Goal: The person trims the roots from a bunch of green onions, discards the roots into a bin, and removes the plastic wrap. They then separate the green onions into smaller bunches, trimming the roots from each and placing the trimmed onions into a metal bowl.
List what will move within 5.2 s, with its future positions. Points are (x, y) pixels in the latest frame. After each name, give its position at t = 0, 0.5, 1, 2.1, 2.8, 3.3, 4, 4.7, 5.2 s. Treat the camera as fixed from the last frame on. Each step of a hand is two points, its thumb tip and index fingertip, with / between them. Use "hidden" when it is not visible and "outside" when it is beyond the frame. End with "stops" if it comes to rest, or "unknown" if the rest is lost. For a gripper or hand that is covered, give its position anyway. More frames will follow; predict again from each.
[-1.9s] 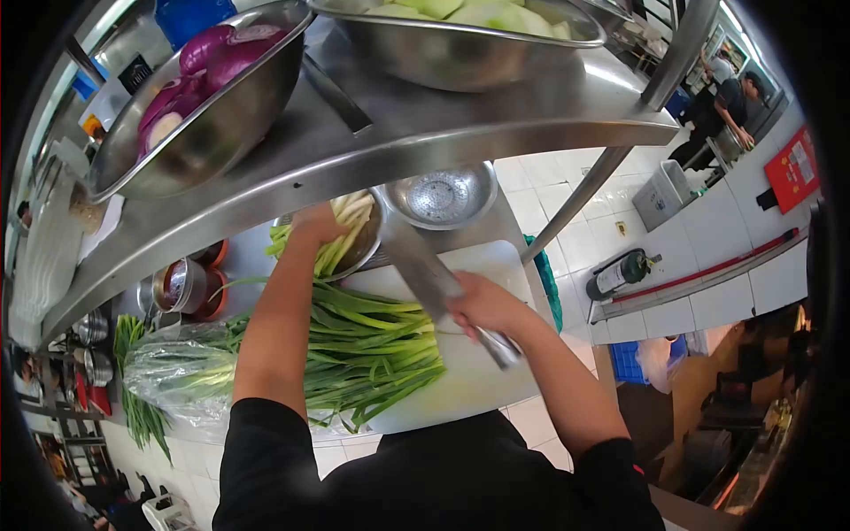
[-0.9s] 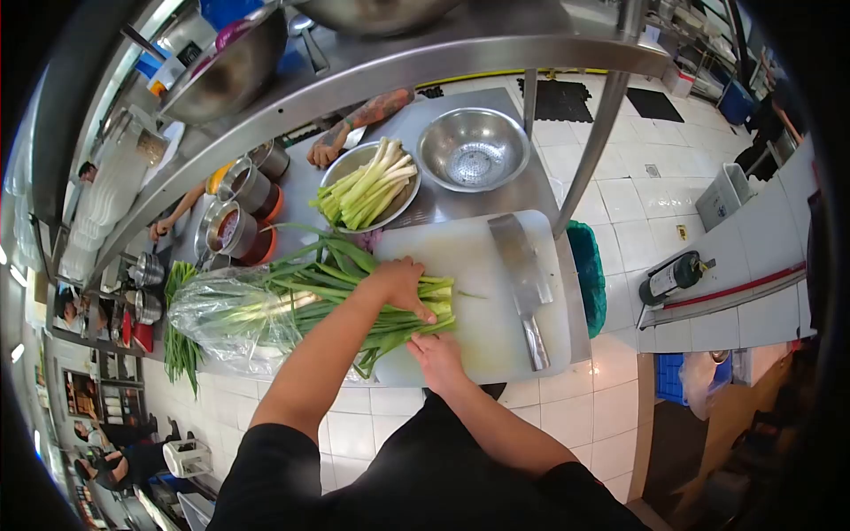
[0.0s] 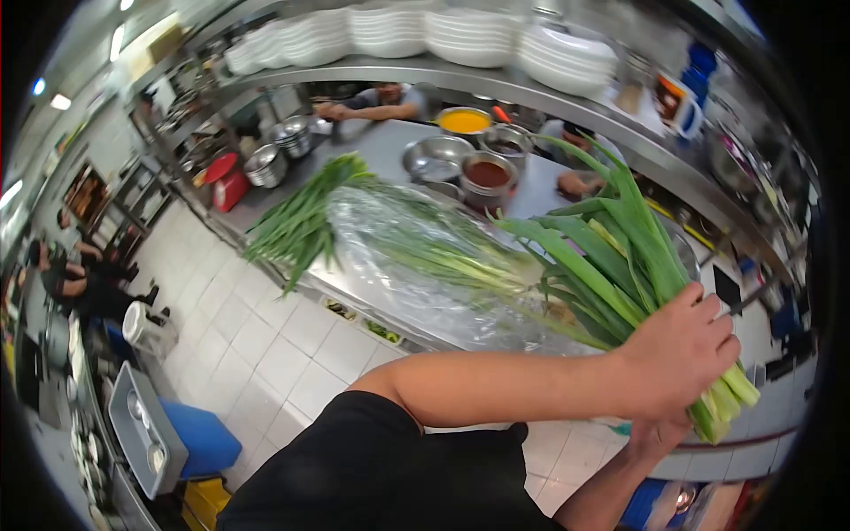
bunch of cut green onion tops: (637, 285) (262, 182) (191, 165) (320, 201) (309, 203) stops
bunch of whole green onions: (452, 259) (452, 259) (452, 259) (452, 259) (452, 259) (452, 259) (465, 257) (476, 265) (473, 265)
left hand: (683, 392)/(711, 348) (351, 200)/(310, 131) (221, 152)/(200, 133) (329, 155)/(330, 164) (439, 239)/(443, 231) (459, 328)/(456, 328) (526, 313)/(539, 283) (535, 313)/(546, 268) (533, 314)/(548, 278)
right hand: (674, 394)/(690, 362) (323, 224)/(321, 181) (199, 171)/(206, 144) (354, 190)/(372, 191) (455, 335)/(454, 331) (500, 327)/(506, 322) (542, 310)/(549, 281) (567, 292)/(570, 281) (569, 295)/(571, 282)

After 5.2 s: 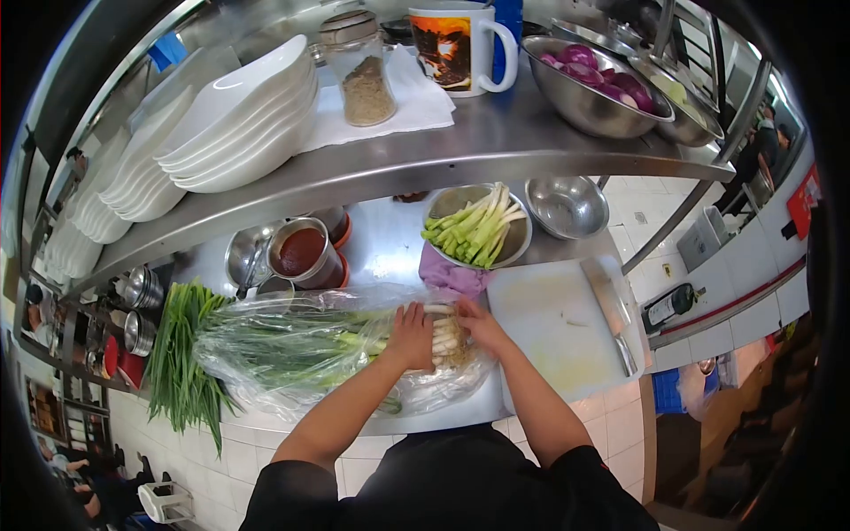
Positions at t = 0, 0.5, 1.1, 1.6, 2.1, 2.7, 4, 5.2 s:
bunch of whole green onions: (343, 342) (332, 350) (337, 346) (345, 352) (365, 355) (391, 356) (514, 357) (461, 367)
clear plastic bag: (332, 353) (332, 353) (332, 353) (332, 353) (332, 353) (332, 353) (302, 360) (250, 502)
left hand: (428, 358)/(424, 313) (428, 362)/(432, 328) (432, 351)/(427, 321) (430, 365)/(428, 325) (421, 365)/(438, 328) (505, 350)/(496, 290) (443, 346)/(416, 291) outside
right hand: (457, 315)/(455, 295) (456, 322)/(454, 300) (473, 320)/(464, 313) (443, 382)/(439, 377) (419, 378)/(421, 360) (448, 343)/(467, 312) (592, 388)/(595, 379) (565, 377)/(552, 320)

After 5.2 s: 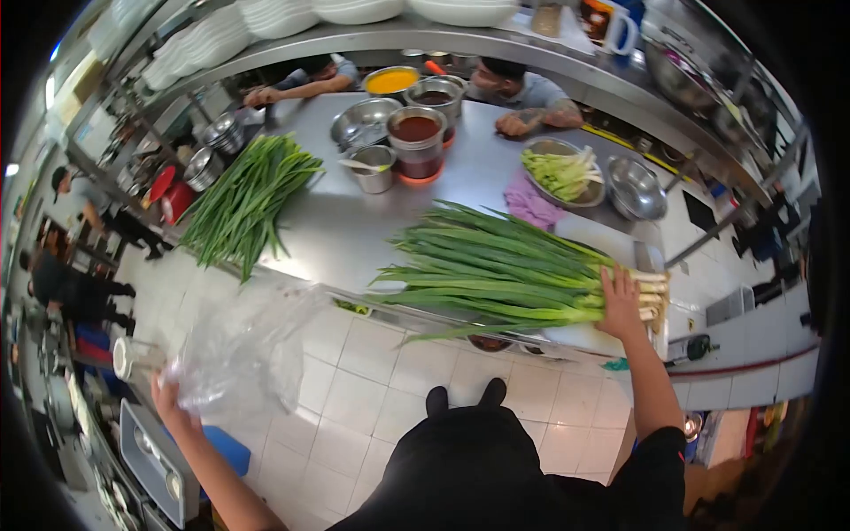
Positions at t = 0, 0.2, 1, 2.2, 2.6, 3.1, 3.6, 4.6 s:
steel cleaver: (647, 259) (647, 259) (647, 259) (652, 262) (678, 319) (713, 321) (677, 302) (686, 321)
bunch of whole green onions: (518, 276) (527, 277) (615, 312) (602, 277) (604, 273) (595, 278) stops
clear plastic bag: (246, 352) (295, 371) (599, 409) (641, 314) stops
left hand: (169, 381)/(162, 355) (238, 408)/(246, 390) (633, 411)/(626, 406) (618, 323)/(636, 272) (620, 311)/(636, 262) (625, 317)/(631, 298) (635, 316)/(640, 304) (624, 316)/(638, 268)
right hand: (599, 325)/(605, 264) (600, 325)/(605, 271) (633, 429)/(640, 420) (640, 339)/(645, 333) (673, 356)/(680, 340) (707, 384)/(713, 364) (678, 348)/(679, 327) (676, 368)/(677, 351)

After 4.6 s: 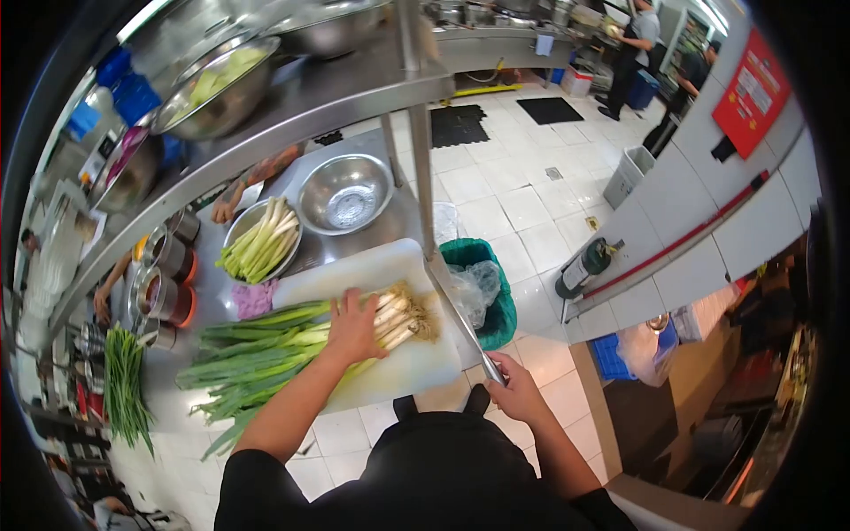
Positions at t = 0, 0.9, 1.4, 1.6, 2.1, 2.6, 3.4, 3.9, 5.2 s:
steel cleaver: (461, 321) (551, 325) (533, 308) (533, 309) (515, 292) (498, 269) (496, 278) (496, 274) (526, 342)
bunch of whole green onions: (305, 348) (363, 318) (366, 314) (366, 314) (368, 314) (368, 316) (373, 315) (374, 310) (390, 322)
left hand: (382, 352)/(372, 290) (446, 322)/(440, 276) (456, 318)/(449, 266) (453, 317)/(447, 267) (453, 313)/(446, 277) (448, 310)/(445, 280) (447, 309)/(445, 277) (445, 309)/(446, 276) (446, 289)/(441, 258)
right hand: (486, 379)/(484, 352) (547, 395)/(550, 367) (535, 382)/(534, 362) (531, 367)/(534, 342) (516, 342)/(516, 337) (502, 324)/(502, 316) (493, 330)/(492, 322) (484, 319)/(485, 315) (510, 370)/(505, 374)

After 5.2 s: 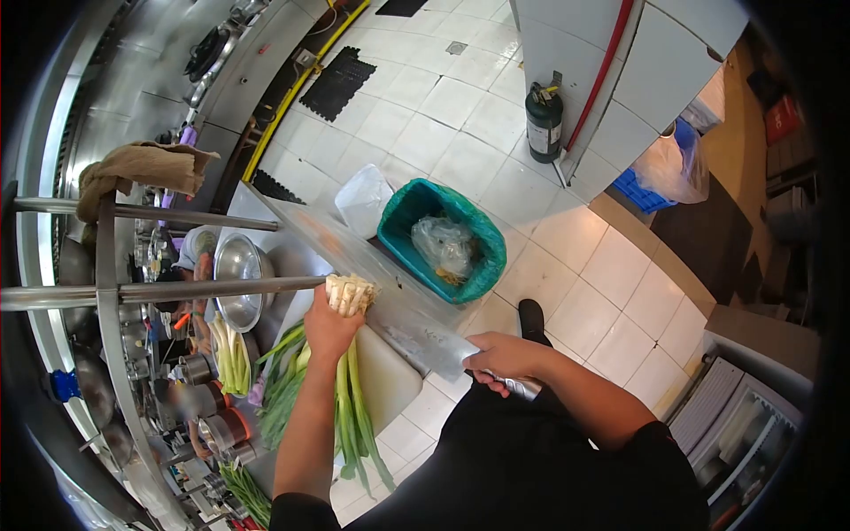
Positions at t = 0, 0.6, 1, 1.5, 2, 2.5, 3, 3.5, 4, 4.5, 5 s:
steel cleaver: (438, 348) (451, 281) (455, 295) (472, 330) (499, 320) (397, 269) (374, 326) (426, 307) (405, 326) (395, 342) (390, 449)
bunch of whole green onions: (325, 378) (333, 376) (348, 381) (348, 381) (348, 381) (312, 376) (302, 403) (305, 396) (315, 398) (313, 409) (317, 406)
left hand: (358, 307)/(333, 282) (361, 302)/(334, 261) (372, 304)/(369, 292) (393, 270)/(386, 270) (399, 241)/(385, 245) (370, 350)/(318, 301) (352, 386)/(322, 343) (316, 324)/(293, 301) (291, 361)/(285, 349) (319, 394)/(293, 349) (328, 403)/(288, 356)
right hand: (466, 359)/(468, 361) (467, 314)/(461, 306) (473, 333)/(466, 325) (495, 357)/(494, 361) (521, 358)/(515, 355) (445, 296)/(445, 284) (424, 354)/(423, 343) (459, 343)/(465, 333) (440, 366)/(443, 355) (427, 387)/(429, 375) (418, 468)/(431, 460)

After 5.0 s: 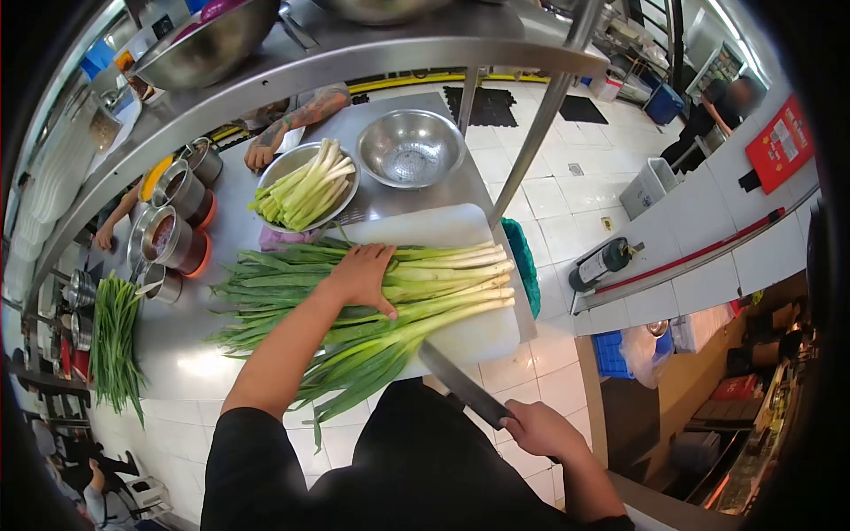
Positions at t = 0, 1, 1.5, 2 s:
steel cleaver: (467, 389) (418, 299) (404, 284) (404, 281)
bunch of whole green onions: (365, 308) (339, 302) stops
left hand: (390, 314)/(389, 242) (380, 330)/(386, 252) (382, 330)/(385, 256) (382, 329)/(384, 259)
right hand: (502, 414)/(510, 413) (430, 359)/(438, 349) (421, 341)/(428, 333) (418, 323)/(426, 313)

